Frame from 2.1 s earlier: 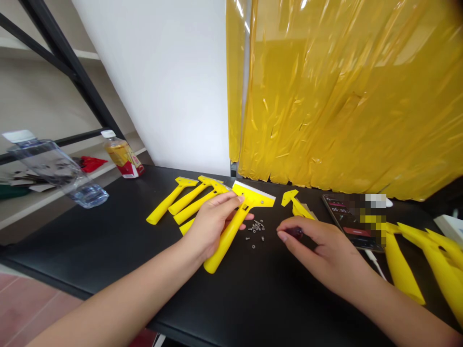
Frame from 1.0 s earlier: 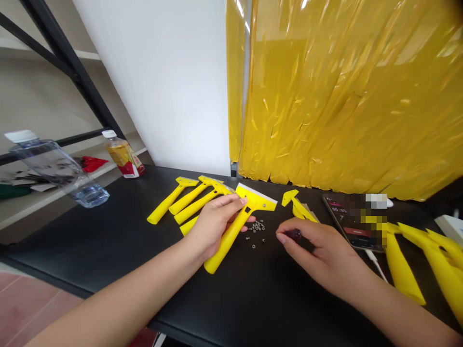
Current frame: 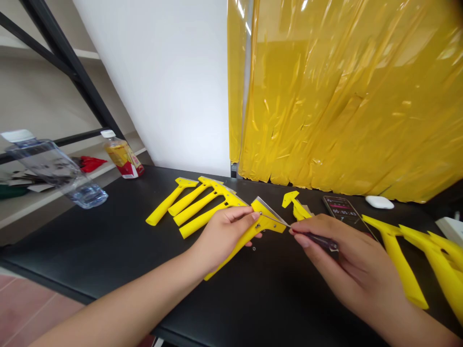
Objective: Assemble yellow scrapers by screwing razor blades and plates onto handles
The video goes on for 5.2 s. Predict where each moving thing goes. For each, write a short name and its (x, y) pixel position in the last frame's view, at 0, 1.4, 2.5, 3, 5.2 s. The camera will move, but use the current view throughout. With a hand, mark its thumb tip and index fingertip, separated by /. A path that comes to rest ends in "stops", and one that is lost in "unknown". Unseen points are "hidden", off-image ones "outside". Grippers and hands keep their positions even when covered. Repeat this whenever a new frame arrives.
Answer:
yellow scraper with blade: (245, 236) (247, 216) (247, 212) (248, 211) hidden
small dark-handled screwdriver: (302, 233) (292, 226) (286, 221) (285, 226) (378, 185)
left hand: (262, 214)/(265, 220) (254, 207)/(255, 217) (252, 203)/(251, 212) (253, 204)/(247, 223) unknown
right hand: (302, 240)/(293, 232) (293, 235)/(296, 230) (290, 230)/(291, 226) (289, 234)/(290, 239) (363, 192)/(353, 181)

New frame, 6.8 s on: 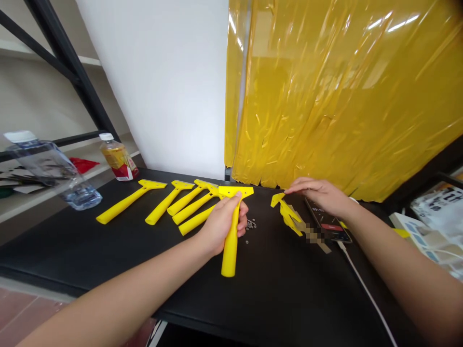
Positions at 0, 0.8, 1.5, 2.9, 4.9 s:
small dark-handled screwdriver: hidden (316, 195) (294, 203) (339, 188) (319, 255)
yellow scraper handle: (232, 231) (239, 237) (245, 241) (245, 244) (234, 245)
silver razor blade: hidden hidden hidden (321, 188) (261, 213)
left hand: (241, 187)/(243, 213) (254, 201)/(251, 217) (262, 213)/(260, 220) (265, 217)/(264, 225) (261, 208)/(256, 221)
right hand: (298, 191)/(285, 197) (307, 194)/(314, 189) (288, 211)/(293, 215) (317, 190)/(314, 189) (284, 253)/(272, 271)

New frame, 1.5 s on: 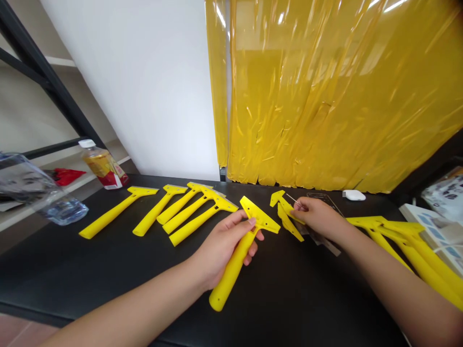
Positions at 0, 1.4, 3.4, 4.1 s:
small dark-handled screwdriver: (295, 201) (344, 184) (326, 273) hidden
yellow scraper handle: (240, 253) (240, 256) (227, 258) (225, 255)
silver razor blade: hidden (323, 185) (257, 218) (252, 213)
yellow clamping plate: hidden (293, 254) hidden (292, 239)
left hand: (258, 218)/(256, 226) (261, 223)/(260, 231) (256, 212)/(252, 228) (252, 209)/(250, 223)
right hand: (289, 211)/(294, 214) (319, 188)/(316, 186) (283, 271)/(270, 295) (285, 240)/(292, 242)

